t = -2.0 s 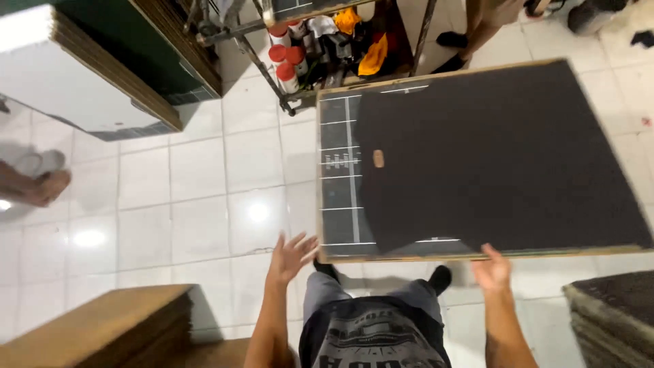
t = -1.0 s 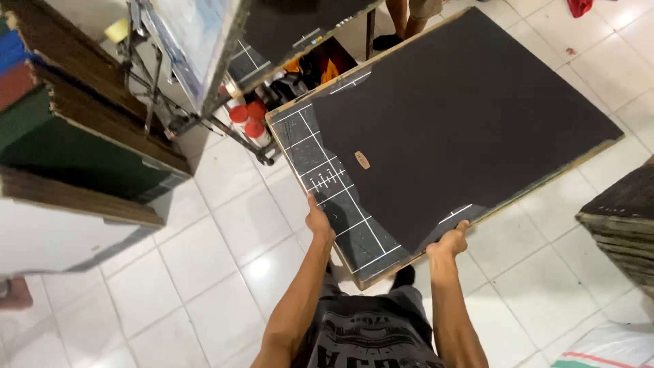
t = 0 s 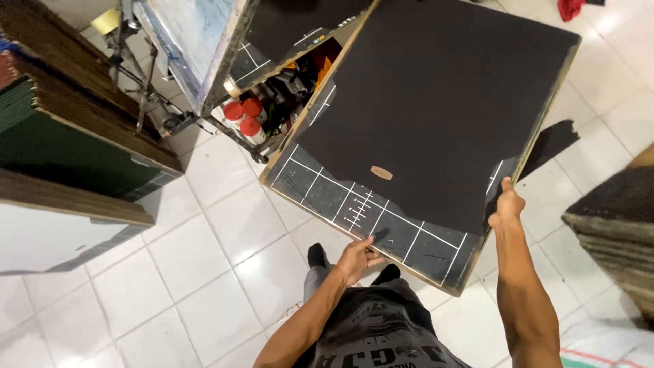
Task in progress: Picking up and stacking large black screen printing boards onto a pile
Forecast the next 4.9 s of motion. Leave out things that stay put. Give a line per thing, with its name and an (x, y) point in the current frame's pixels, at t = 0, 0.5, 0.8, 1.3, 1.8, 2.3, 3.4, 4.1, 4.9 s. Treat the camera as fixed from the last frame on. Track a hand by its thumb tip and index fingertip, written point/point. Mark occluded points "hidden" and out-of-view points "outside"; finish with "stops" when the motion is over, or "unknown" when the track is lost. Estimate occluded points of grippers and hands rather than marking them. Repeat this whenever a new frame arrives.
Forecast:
black printing board with white grid: (429, 133) (420, 124) (405, 112) (289, 23) stops
black printing board with white grid: hidden hidden hidden hidden hidden (550, 208) (559, 228) (525, 176) (488, 222)
left hand: (373, 238)/(372, 243) (373, 233)/(373, 236) (359, 213)/(359, 217) (343, 176)/(346, 176) (293, 289)/(295, 290) (316, 293)/(316, 297) (323, 192)/(303, 211) (263, 175)/(232, 173) (299, 248)/(323, 244)
right hand: (502, 173)/(505, 189) (497, 167)/(501, 184) (481, 148)/(487, 167) (497, 136)/(488, 140) (438, 236)/(439, 220) (446, 234)/(443, 234) (649, 203)/outside (549, 276)/(521, 277) (509, 269)/(498, 278)

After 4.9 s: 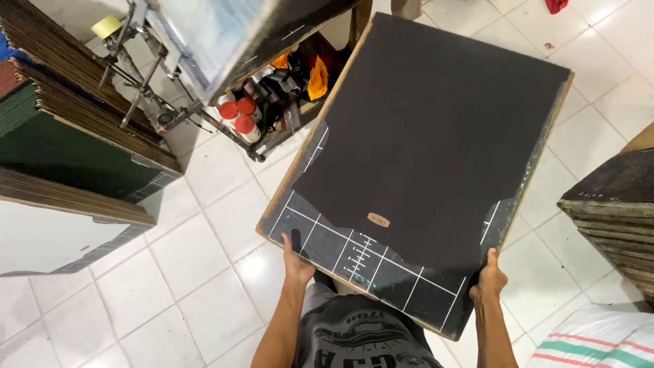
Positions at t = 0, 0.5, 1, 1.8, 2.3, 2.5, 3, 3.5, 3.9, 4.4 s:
black printing board with white grid: (424, 164) (372, 178) (369, 189) (368, 169) (332, 99) (323, 68) (287, 29) stops
left hand: (284, 231)/(309, 229) (272, 230)/(301, 232) (284, 223)/(309, 221) (279, 206)/(308, 204) (267, 165)/(293, 164) (259, 127)/(282, 130) (262, 169)/(270, 180) (281, 275)/(284, 288) (297, 275)/(297, 283) (279, 280)/(282, 289)
right hand: (493, 247)/(484, 258) (465, 286)/(466, 292) (476, 274)/(477, 280) (477, 250)/(474, 256) (457, 205)/(456, 211) (440, 171)/(442, 174) (406, 125)/(408, 126) (449, 214)/(443, 199) (455, 210)/(444, 194) (456, 205)/(446, 193)

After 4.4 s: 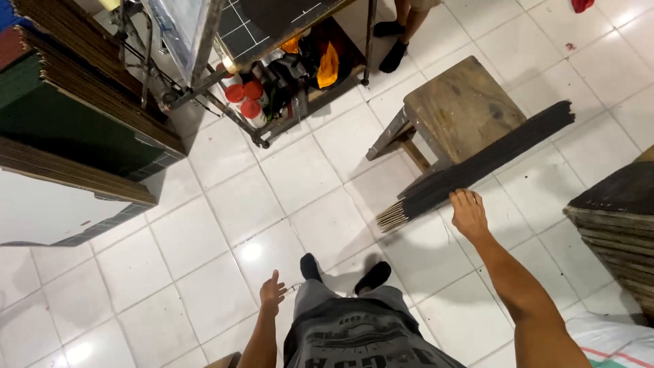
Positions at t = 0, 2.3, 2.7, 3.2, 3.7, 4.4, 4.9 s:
black printing board with white grid: hidden (474, 148) (453, 181) (401, 114) (389, 102) (357, 55) (302, 15)
left hand: (275, 270)/(278, 279) (235, 245)/(272, 239) (279, 224)/(304, 224) (259, 175)/(278, 180) (259, 170)/(278, 174) (253, 133)/(273, 134) (254, 148)/(270, 156)
right hand: (459, 208)/(450, 194) (528, 278)/(518, 307) (509, 269)/(501, 287) (471, 225)/(462, 235) (468, 217)/(460, 227) (441, 167)/(446, 187) (408, 108)/(412, 111)

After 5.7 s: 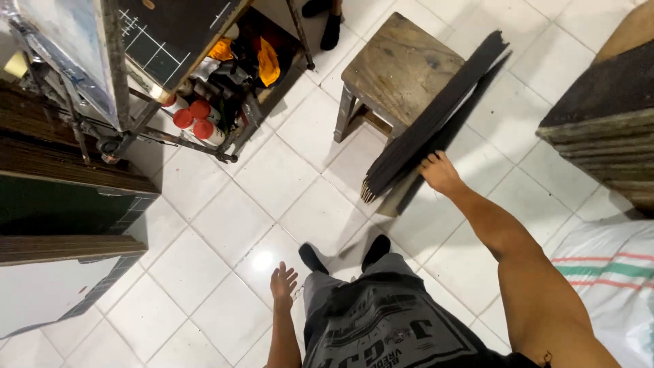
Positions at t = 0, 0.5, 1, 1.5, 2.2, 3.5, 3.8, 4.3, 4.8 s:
black printing board with white grid: (450, 138) (384, 197) (312, 177) (354, 175) (391, 138) (309, 135) (313, 134) (313, 133) (290, 112)
left hand: (280, 262)/(277, 268) (325, 242)/(305, 230) (211, 150)/(209, 181) (181, 29)/(174, 27) (278, 199)/(302, 188) (252, 194)/(279, 197) (254, 193)/(282, 192) (251, 191)/(274, 203) (241, 178)/(268, 184)
right hand: (426, 168)/(422, 171) (411, 181)/(419, 170) (548, 108)/(572, 117) (495, 224)/(489, 215) (482, 216)/(481, 227) (447, 210)/(449, 217) (450, 208)/(451, 214) (448, 207)/(449, 212) (437, 189)/(438, 196)

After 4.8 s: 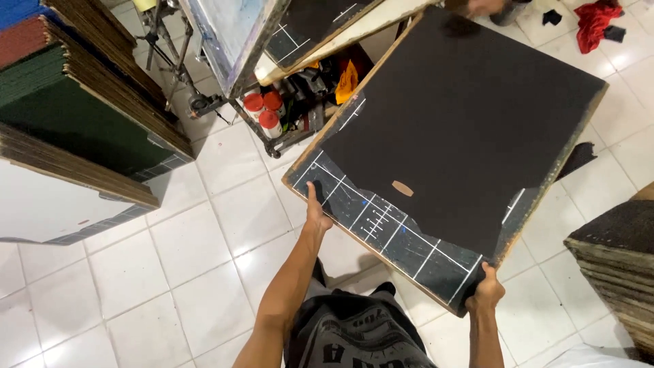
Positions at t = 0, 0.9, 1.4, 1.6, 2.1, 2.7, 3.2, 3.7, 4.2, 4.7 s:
black printing board with white grid: (450, 151) (348, 40) stops
black printing board with orange stickers: hidden hidden hidden hidden (535, 226) (543, 278) (569, 214) (535, 175) (511, 199) (448, 162)
left hand: (307, 180)/(321, 194) (272, 212)/(277, 226) (298, 274)/(297, 283) (307, 271)/(305, 279) (290, 292)/(295, 301) (371, 225)/(346, 238) (359, 61)/(339, 84) (261, 185)/(258, 193) (336, 228)/(337, 229) (317, 197)/(330, 196)
right hand: (483, 262)/(481, 268) (462, 196)/(467, 191) (475, 230)/(469, 216) (476, 227)/(470, 221) (475, 239)/(475, 240) (571, 202)/(612, 188) (539, 295)/(526, 290) (535, 302)/(522, 297) (522, 288)/(513, 297) (493, 263)/(487, 275)

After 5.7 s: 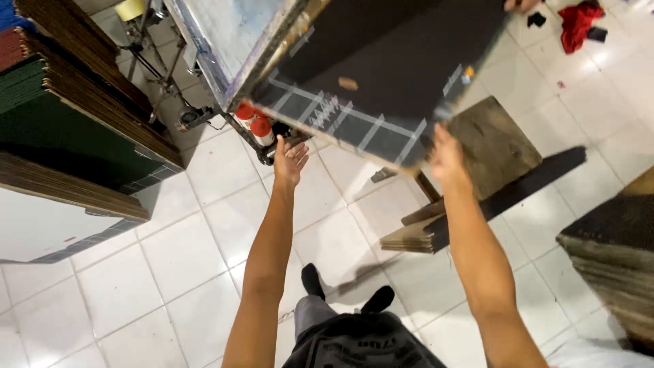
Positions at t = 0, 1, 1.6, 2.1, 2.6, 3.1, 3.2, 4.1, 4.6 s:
black printing board with orange stickers: (383, 61) (318, 35) stops
black printing board with pink sticker: hidden (497, 205) (476, 237) (450, 195) (460, 152) (460, 169) (463, 173) (439, 171) (422, 146)
left hand: (278, 136)/(290, 146) (296, 301)/(297, 305) (360, 280)/(338, 262) (361, 183)/(336, 209) (335, 40)/(302, 62) (278, 260)/(273, 245) (286, 249)/(311, 241) (294, 208)/(297, 213) (281, 179)/(299, 181)
right hand: (438, 129)/(438, 130) (468, 228)/(463, 229) (468, 239)/(466, 230) unknown

